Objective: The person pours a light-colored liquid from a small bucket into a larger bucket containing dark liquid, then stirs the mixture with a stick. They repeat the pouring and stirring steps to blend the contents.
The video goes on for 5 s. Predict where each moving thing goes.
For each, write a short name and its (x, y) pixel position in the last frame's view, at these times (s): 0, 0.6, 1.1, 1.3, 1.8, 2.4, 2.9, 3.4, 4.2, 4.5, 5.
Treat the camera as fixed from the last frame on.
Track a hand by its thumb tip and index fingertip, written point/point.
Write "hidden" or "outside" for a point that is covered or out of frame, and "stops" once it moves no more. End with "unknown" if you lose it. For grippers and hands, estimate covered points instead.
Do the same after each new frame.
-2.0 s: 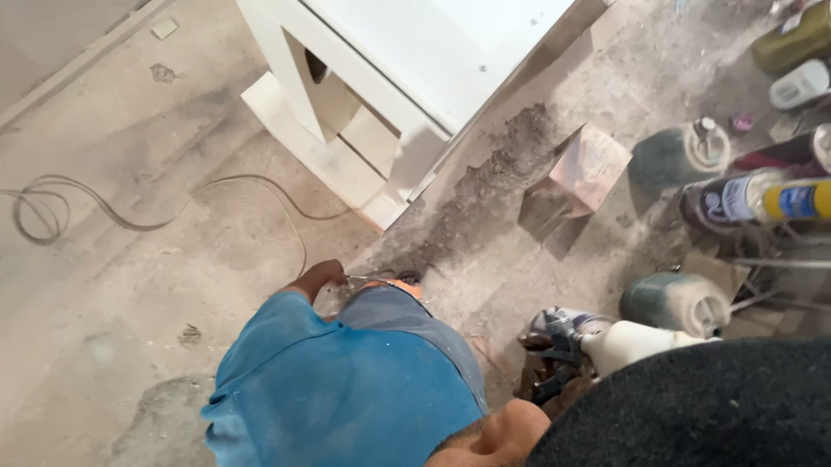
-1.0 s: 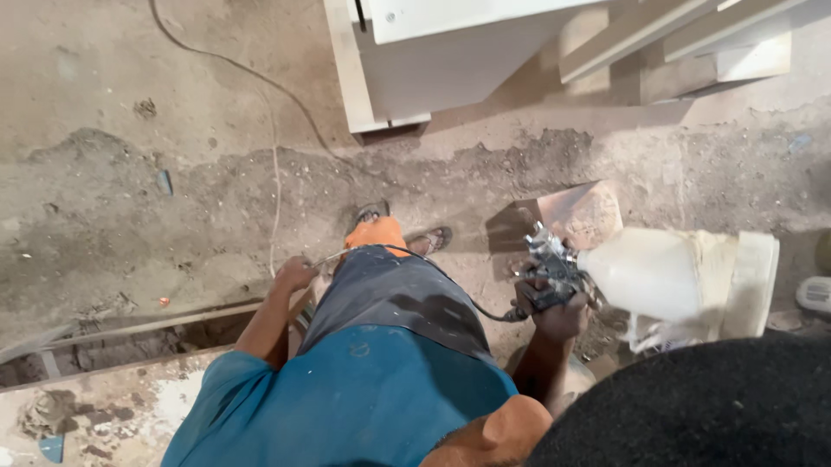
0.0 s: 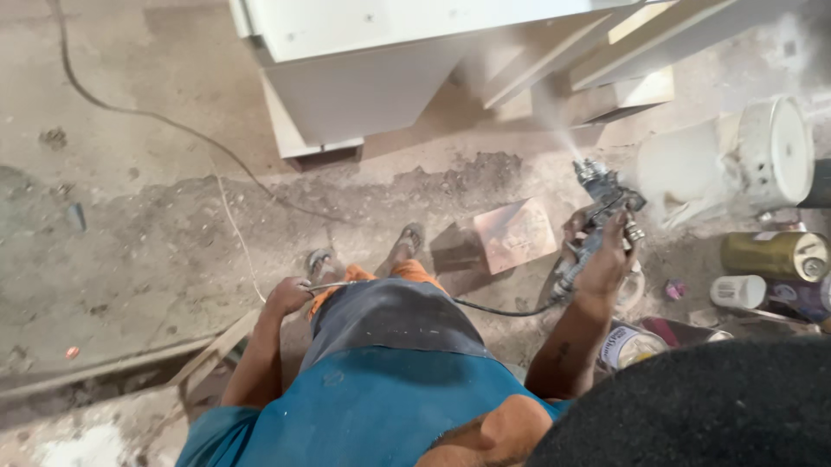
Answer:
paint spray gun with white cup: (643, 192) (702, 106) (665, 20) (766, 48) outside outside outside outside outside outside outside
thin air hose: (383, 282) (424, 257) (436, 245) (456, 248) (415, 228) (477, 210) (446, 191) (477, 161) (460, 128) (483, 121) (423, 129)
left hand: (317, 292)/(316, 284) (363, 265)/(360, 257) (349, 254)/(346, 247) (365, 253)/(362, 242) (326, 246)/(320, 243) (359, 229)/(357, 224) (320, 236)/(315, 238) (353, 217)/(347, 220) (355, 223)/(348, 223) (360, 217)/(355, 210) (343, 233)/(336, 239)
right hand: (628, 206)/(590, 207) (677, 136)/(638, 150) (643, 67)/(615, 79) (738, 79)/(738, 90) outside/(502, 11) outside outside outside outside outside outside

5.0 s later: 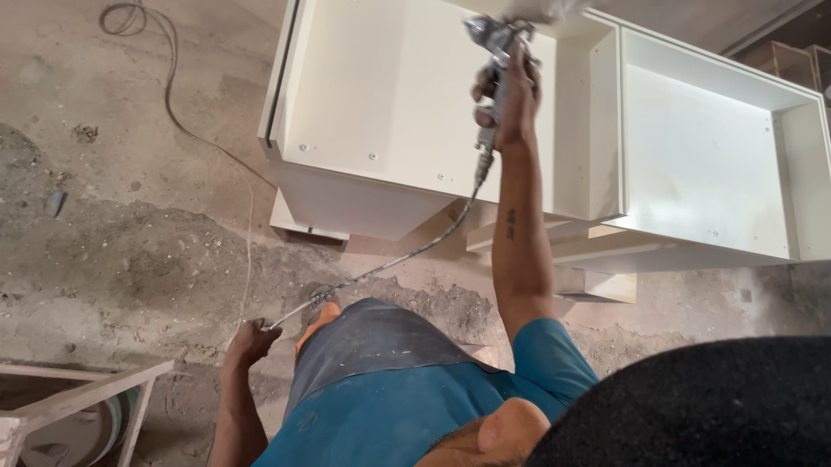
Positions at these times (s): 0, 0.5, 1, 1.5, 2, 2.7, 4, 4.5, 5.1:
paint spray gun with white cup: (506, 36) (587, 44) (700, 65) (495, 52) (498, 74) (627, 215) (598, 329) outside (546, 386)
thin air hose: (396, 262) (423, 258) (456, 264) (425, 269) (431, 277) (429, 355) (362, 361) (346, 431) (328, 354)
left hand: (285, 326)/(276, 330) (308, 320)/(300, 320) (331, 317)/(319, 317) (310, 341)/(305, 338) (323, 345)/(314, 337) (314, 325)/(311, 325) (289, 319)/(278, 319) (291, 328)/(280, 326) (303, 353)/(289, 358)
right hand: (517, 50)/(496, 67) (597, 47)/(583, 62) (689, 77)/(679, 86) (506, 73)/(485, 85) (507, 96)/(487, 101) (584, 249)/(581, 241) (533, 334)/(543, 333) outside/(542, 447) (524, 390)/(510, 388)

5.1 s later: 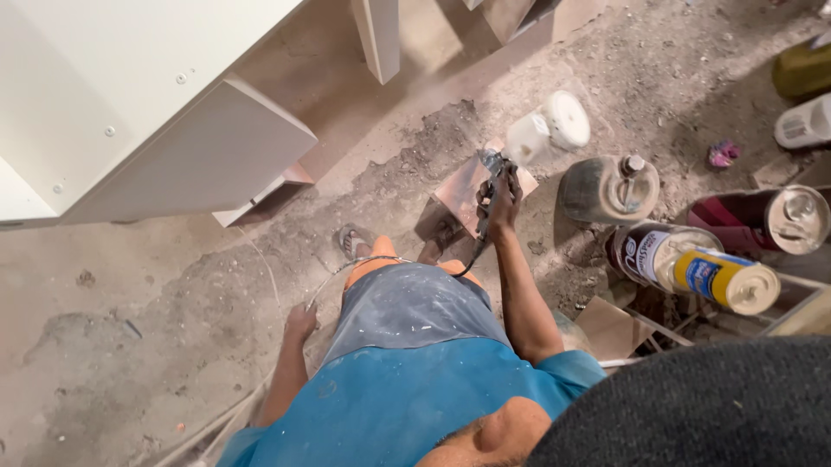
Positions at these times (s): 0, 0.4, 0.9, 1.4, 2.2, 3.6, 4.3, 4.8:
paint spray gun with white cup: (523, 145) (510, 112) (498, 119) (513, 138) (413, 176) (78, 369) outside outside
thin air hose: (383, 258) (388, 273) (385, 273) (397, 272) outside stops
left hand: (320, 297)/(317, 307) (345, 326)/(346, 335) (349, 308)/(344, 309) (358, 317)/(357, 320) (303, 307)/(305, 291) outside outside outside
right hand: (504, 169)/(493, 178) (495, 140)/(487, 150) (484, 147)/(478, 148) (499, 163)/(492, 164) (418, 202)/(409, 201) (225, 338)/(222, 335) outside outside

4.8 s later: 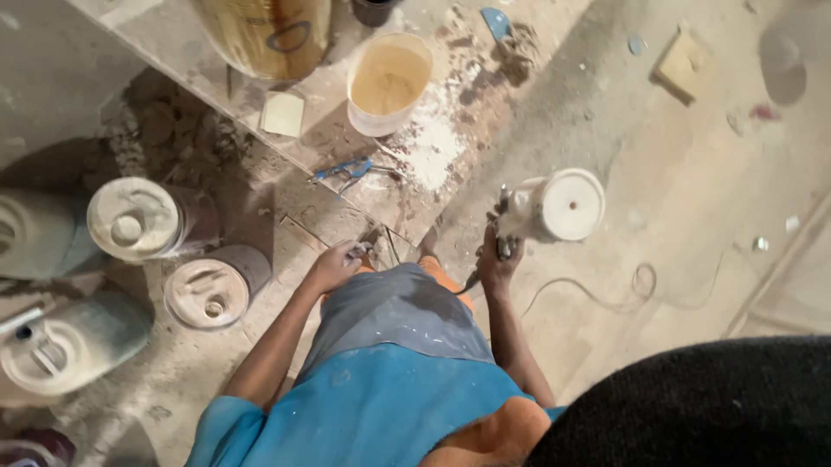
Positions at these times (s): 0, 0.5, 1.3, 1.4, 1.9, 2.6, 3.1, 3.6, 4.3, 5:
paint spray gun with white cup: (539, 211) (515, 41) (463, 57) (470, 61) (469, 73) (469, 73) (469, 73) (469, 73) (469, 73) hidden
small white bucket: (390, 82) (390, 82) (386, 84) (385, 89) (322, 205) (353, 275) (511, 189) (612, 95) outside outside
left hand: (361, 261)/(363, 252) (369, 169)/(350, 157) (365, 119)/(336, 109) (364, 126)/(333, 115) (308, 265)/(299, 260) (336, 337)/(311, 321) (508, 222)/(500, 202) (616, 103)/(616, 92) outside outside
right hand: (489, 228)/(502, 215) (491, 94)/(516, 60) (461, 105)/(493, 57) (463, 115)/(495, 68) (442, 209)/(454, 173) (493, 248)/(501, 225) (620, 251)/(627, 240) (652, 213)/(656, 207) (736, 104)/(736, 107) outside

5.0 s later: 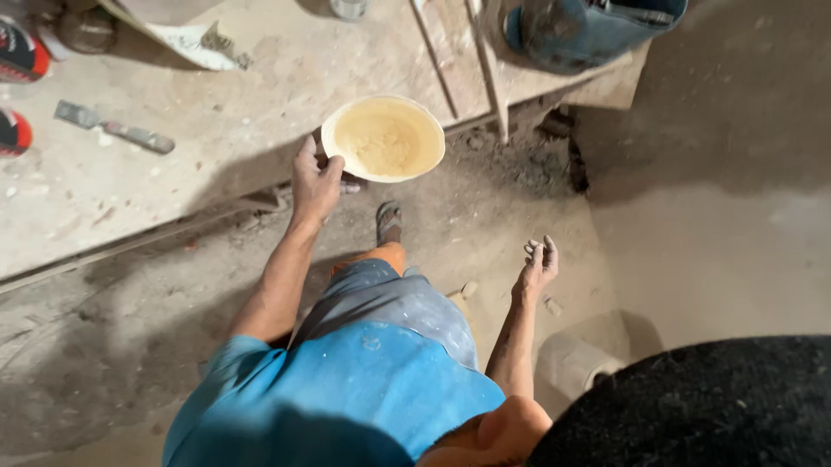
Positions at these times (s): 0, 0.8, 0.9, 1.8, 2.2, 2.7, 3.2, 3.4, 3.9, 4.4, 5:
small white bucket: (383, 139) (489, 52) (495, 48) (490, 52) (480, 49) (489, 56) (516, 102) (532, 116) (551, 137) (557, 125) (556, 124)
large blue bucket of dark liquid: (591, 29) (591, 29) (591, 29) outside outside outside outside outside outside outside (594, 10)
left hand: (340, 156)/(340, 130) (458, 64)/(450, 46) (468, 64)/(455, 48) (468, 63)/(448, 55) (453, 53)/(435, 53) (459, 45)/(452, 45) (485, 86)/(485, 95) (499, 110)/(499, 113) (524, 144)/(515, 149) (530, 135)/(520, 140) (531, 129)/(523, 133)
right hand: (541, 241)/(546, 231) outside outside outside outside outside outside outside outside outside outside

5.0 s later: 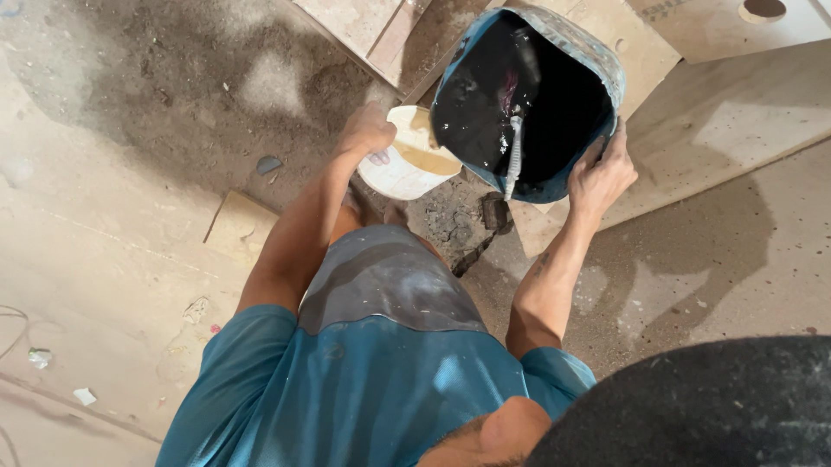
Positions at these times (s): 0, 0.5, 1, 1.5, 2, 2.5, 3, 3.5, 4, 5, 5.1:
small white bucket: (413, 153) (411, 155) (410, 158) (415, 161) (426, 162) (361, 161) (364, 122) (362, 154) (319, 167) (260, 177) (268, 178)
large blue bucket of dark liquid: (528, 104) (528, 108) (526, 114) (527, 118) (547, 104) (582, 72) (571, 90) (571, 90) (571, 90) hidden hidden
left hand: (386, 126)/(386, 126) (389, 128)/(385, 125) (405, 129)/(380, 129) (398, 138)/(388, 145) (386, 152)/(387, 149) (307, 168)/(321, 155) (313, 141)/(323, 130) (319, 181)/(325, 169) (275, 176)/(277, 161) (193, 176)/(223, 138) (208, 173)/(236, 142)
right hand: (605, 141)/(620, 116) (598, 149)/(617, 125) (593, 158)/(614, 136) (595, 161)/(616, 136) (626, 128)/(637, 108) (654, 100)/(654, 91) (600, 145)/(635, 126) (383, 213)/(380, 180) (360, 205)/(345, 193) (288, 235)/(278, 229) (289, 239)/(283, 234)

